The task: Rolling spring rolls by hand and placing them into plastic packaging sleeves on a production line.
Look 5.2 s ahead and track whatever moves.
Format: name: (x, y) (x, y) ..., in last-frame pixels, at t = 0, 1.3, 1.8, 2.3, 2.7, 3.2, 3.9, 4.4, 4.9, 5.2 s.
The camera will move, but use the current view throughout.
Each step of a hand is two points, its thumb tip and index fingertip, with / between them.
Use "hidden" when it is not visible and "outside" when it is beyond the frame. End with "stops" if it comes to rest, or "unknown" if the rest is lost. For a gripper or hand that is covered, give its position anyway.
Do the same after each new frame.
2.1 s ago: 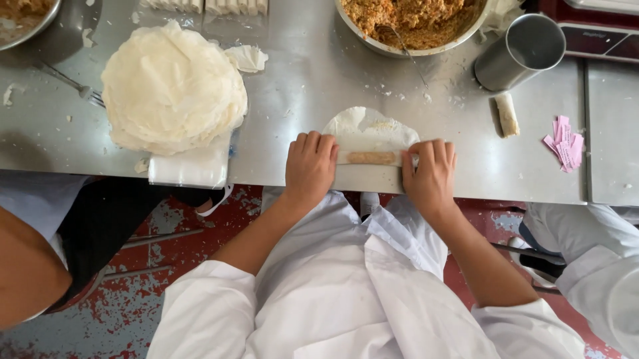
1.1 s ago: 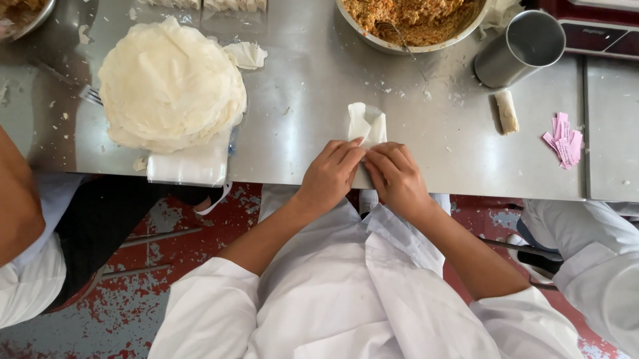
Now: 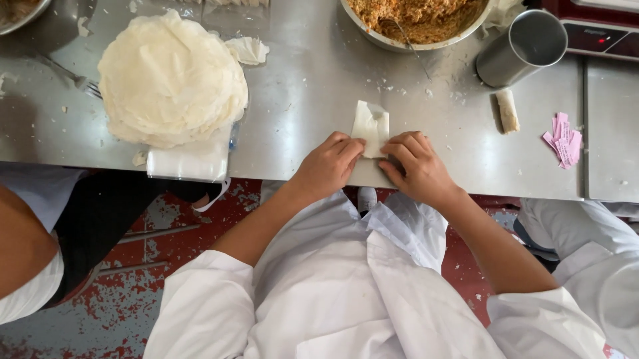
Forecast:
spring roll in thin white wrapper: (370, 135) (373, 116) (374, 104) (373, 136) (375, 162) (406, 143) (518, 109) (511, 120) stops
thin round white wrapper: hidden hidden hidden hidden hidden hidden hidden (166, 80) (163, 79) (278, 97)
left hand: (359, 153)/(361, 154) (362, 110)/(366, 106) (363, 96)/(362, 99) (370, 141)/(359, 137) (364, 165)/(363, 153) (367, 157)/(370, 144) (307, 148)/(316, 140) (139, 83)/(151, 89) (113, 38)/(117, 46) (276, 44)/(270, 58)
right hand: (379, 162)/(382, 151) (387, 109)/(394, 105) (380, 95)/(392, 99) (376, 144)/(381, 133) (406, 152)/(400, 148) (405, 150)/(416, 139) (503, 110)/(537, 103) (461, 143)/(466, 127) (423, 156)/(420, 145) (353, 168)/(370, 118)

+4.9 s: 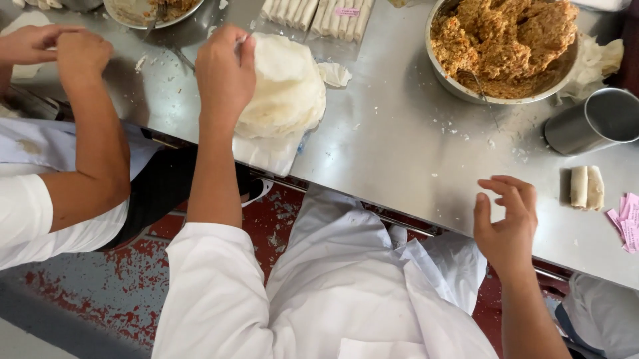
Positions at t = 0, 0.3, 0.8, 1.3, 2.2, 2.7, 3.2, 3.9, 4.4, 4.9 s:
thin round white wrapper: (275, 80) (366, 111) (420, 166) (454, 204) (417, 169) (422, 177) (417, 178) (423, 178) stops
crumpled white wrapper sheet: hidden hidden (368, 144) (338, 120) (282, 76) stops
metal fork: (484, 98) (484, 98) (484, 98) (484, 98) (484, 98) (484, 98) (484, 98) (495, 79) (505, 114) (492, 197)
small portion of orange filling: hidden hidden hidden hidden hidden hidden hidden (468, 62) (465, 84) (413, 196)
left hand: (251, 42)/(252, 48) (378, 69)/(370, 78) (398, 137)/(388, 136) (353, 111)/(355, 52) (410, 209)/(423, 211) (417, 208)/(408, 164) (417, 210)/(404, 163) (418, 209)/(406, 162) (404, 225)/(415, 177) (394, 200)/(395, 209)
right hand: (481, 195)/(480, 184) (412, 189)/(439, 148) (458, 149)/(449, 174) (449, 174)/(450, 185) (551, 136)/(582, 142) (422, 179)/(426, 155) (437, 140)/(437, 125) (522, 96)/(510, 87) (545, 123)/(528, 121) (530, 189)/(519, 197)

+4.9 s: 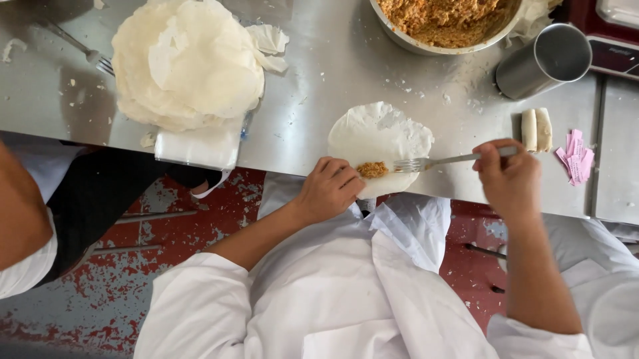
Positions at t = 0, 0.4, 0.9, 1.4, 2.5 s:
metal fork: (451, 160) (510, 54) (464, 15) (453, 50) (433, 56)
left hand: (353, 178)/(356, 188) (359, 182)/(357, 187) (362, 188)/(365, 188) (376, 188)/(366, 184) (377, 161)/(369, 160)
right hand: (486, 145)/(476, 154) (573, 36)/(551, 40) (481, 22)/(470, 19) (453, 86)/(451, 79) (402, 165)/(390, 157)

